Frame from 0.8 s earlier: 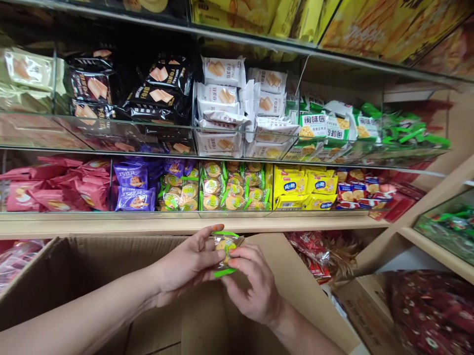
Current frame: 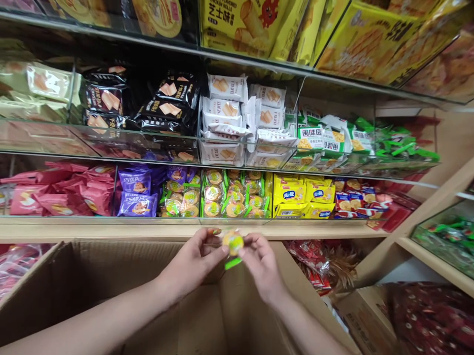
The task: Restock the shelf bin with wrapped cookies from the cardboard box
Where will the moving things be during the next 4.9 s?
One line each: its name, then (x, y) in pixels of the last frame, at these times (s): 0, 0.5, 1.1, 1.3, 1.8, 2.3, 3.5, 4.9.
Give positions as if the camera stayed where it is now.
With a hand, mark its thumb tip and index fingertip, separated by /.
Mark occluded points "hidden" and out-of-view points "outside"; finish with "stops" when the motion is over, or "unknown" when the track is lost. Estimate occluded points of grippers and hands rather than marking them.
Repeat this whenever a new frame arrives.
round cookie in green-edged wrapper: (233, 247) (244, 179) (241, 178) (240, 177) hidden hidden hidden hidden
round cookie in green-edged wrapper: hidden hidden hidden hidden hidden hidden (219, 262) (263, 185)
left hand: (232, 245)/(225, 236) (224, 274)/(228, 260) (222, 286)/(231, 272) (221, 293)/(231, 282) (205, 214)/(211, 211) (207, 244)/(218, 242) (226, 247)/(222, 238) (222, 300)/(234, 281)
right hand: (241, 248)/(245, 241) (247, 174)/(249, 173) (244, 173)/(244, 169) (245, 177)/(247, 172) outside unknown

